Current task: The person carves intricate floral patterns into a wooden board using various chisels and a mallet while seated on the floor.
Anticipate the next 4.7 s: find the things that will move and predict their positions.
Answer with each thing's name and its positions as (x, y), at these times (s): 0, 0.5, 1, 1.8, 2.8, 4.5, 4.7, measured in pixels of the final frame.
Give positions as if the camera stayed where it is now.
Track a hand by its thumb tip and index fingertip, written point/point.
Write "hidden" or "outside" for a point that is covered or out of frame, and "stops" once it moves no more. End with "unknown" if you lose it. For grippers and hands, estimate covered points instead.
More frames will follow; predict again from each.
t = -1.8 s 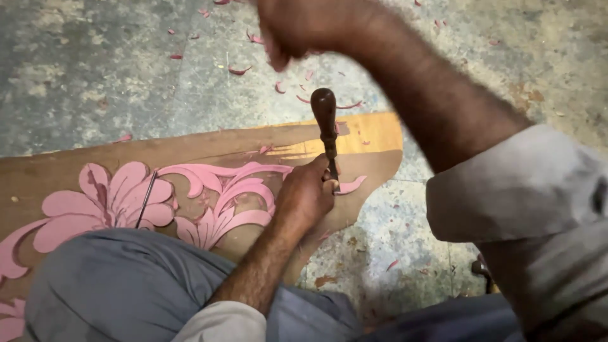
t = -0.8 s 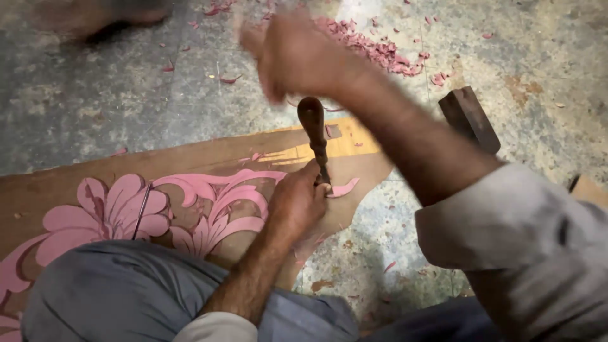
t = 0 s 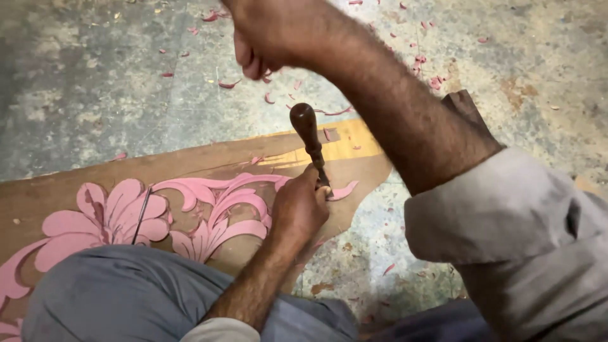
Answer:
wooden-handled chisel: (313, 148) (306, 147) (315, 148) (305, 149) (300, 153) (315, 157) (305, 155)
right hand: outside/(251, 60) outside/(250, 50) (220, 33)/(255, 81) outside/(270, 48) outside/(239, 32) outside/(210, 34) unknown

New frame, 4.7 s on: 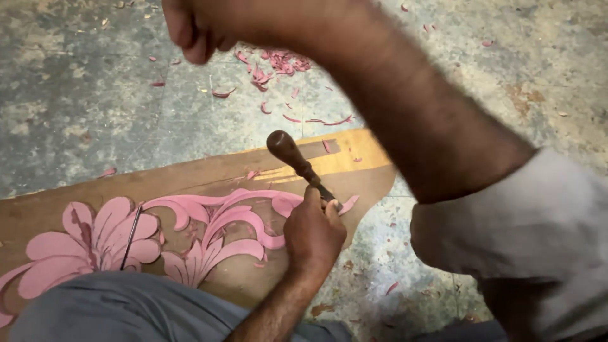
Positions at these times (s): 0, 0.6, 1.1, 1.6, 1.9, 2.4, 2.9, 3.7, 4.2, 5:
wooden-handled chisel: (304, 168) (319, 161) (307, 167) (316, 158) (327, 156) (326, 157) (270, 138) (314, 155) (326, 167) (481, 202)
left hand: (334, 204)/(325, 198) (337, 205)/(327, 191) (333, 204)/(325, 195) (339, 201)/(331, 196) (343, 203)/(334, 189) (343, 193)/(338, 182) (311, 176)/(308, 167) (333, 203)/(324, 192) (335, 206)/(326, 190) (338, 204)/(331, 198)

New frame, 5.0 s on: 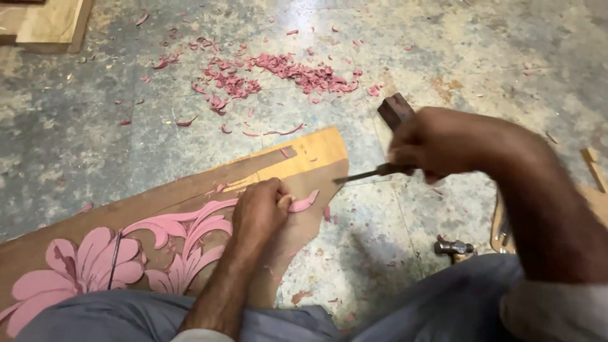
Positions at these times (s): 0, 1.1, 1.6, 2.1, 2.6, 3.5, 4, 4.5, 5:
wooden-handled chisel: (391, 168) (405, 176) (402, 179) (375, 189) (260, 166) (244, 170) (243, 169) (249, 171) (254, 167)
left hand: (290, 198)/(284, 194) (292, 244)/(283, 233) (336, 248)/(313, 217) (283, 226)/(279, 218) (283, 194)/(284, 188) (279, 190)/(274, 194) (286, 189)/(278, 189) stops
right hand: (388, 160)/(396, 171) (414, 168)/(410, 177) (410, 170)/(409, 180) (372, 187)/(373, 189) (240, 157)/(237, 141) (85, 144)/(164, 151) (128, 138)/(183, 156) (91, 83)/(140, 115) (98, 120)/(164, 143)

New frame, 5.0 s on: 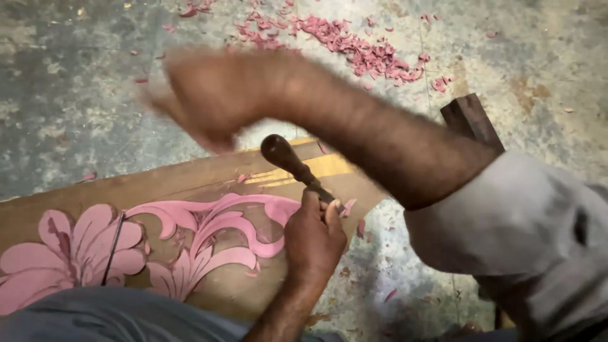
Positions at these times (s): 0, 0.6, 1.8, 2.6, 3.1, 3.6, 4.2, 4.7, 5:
wooden-handled chisel: (302, 172) (304, 178) (297, 180) (312, 172) (301, 169) (309, 164) (321, 172) (321, 166) (329, 170)
right hand: (136, 101)/(213, 140) (183, 129)/(244, 162) (158, 139)/(198, 159) (208, 137)/(244, 156) (207, 19)/(242, 73) (178, 35)/(227, 93) (243, 145)/(279, 165) (231, 130)/(267, 159) (250, 132)/(287, 162)

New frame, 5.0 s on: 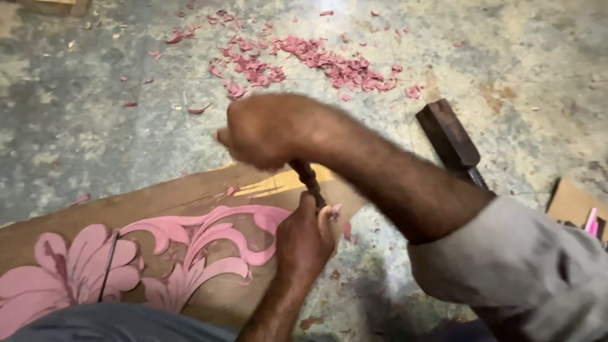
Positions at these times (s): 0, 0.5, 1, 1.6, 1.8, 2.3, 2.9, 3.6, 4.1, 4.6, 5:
wooden-handled chisel: (306, 174) (303, 175) (307, 173) (308, 173) (312, 178) (273, 180) (279, 178) (283, 177) (287, 178) (286, 178) (298, 188)
left hand: (327, 210)/(317, 205) (327, 208)/(316, 203) (325, 210)/(315, 201) (324, 212)/(316, 199) (325, 215)/(316, 206) (315, 202)/(305, 203) (318, 202)/(306, 205) (321, 205)/(310, 203) (324, 205)/(314, 204) stops
right hand: (225, 142)/(264, 169) (235, 144)/(271, 167) (230, 126)/(267, 153) (236, 94)/(271, 130) (243, 139)/(282, 167) (163, 76)/(229, 107) (139, 128)/(196, 147) (161, 123)/(211, 150) (188, 104)/(239, 126) (171, 72)/(227, 119) (205, 151)/(240, 164)

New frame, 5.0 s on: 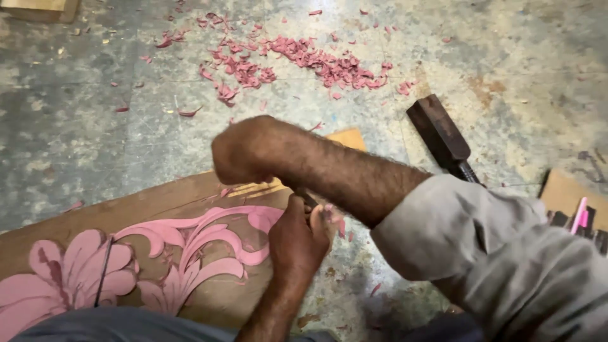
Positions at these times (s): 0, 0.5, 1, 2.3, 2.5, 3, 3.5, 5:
wooden-handled chisel: (293, 186) (294, 175) (303, 185) (431, 205) (432, 205) (446, 196) (393, 205) (307, 260)
left hand: (319, 206)/(308, 205) (322, 208)/(312, 207) (328, 211)/(316, 210) (317, 243)/(311, 231) (328, 251)/(328, 244) (289, 238)/(290, 232) (321, 217)/(311, 212) (321, 223)/(317, 228)
right hand: (198, 151)/(234, 164) (202, 146)/(243, 166) (239, 160)/(271, 175) (456, 199)/(442, 198) (455, 197)/(441, 200) (477, 194)/(455, 191) (388, 213)/(379, 211) (301, 263)/(320, 235)

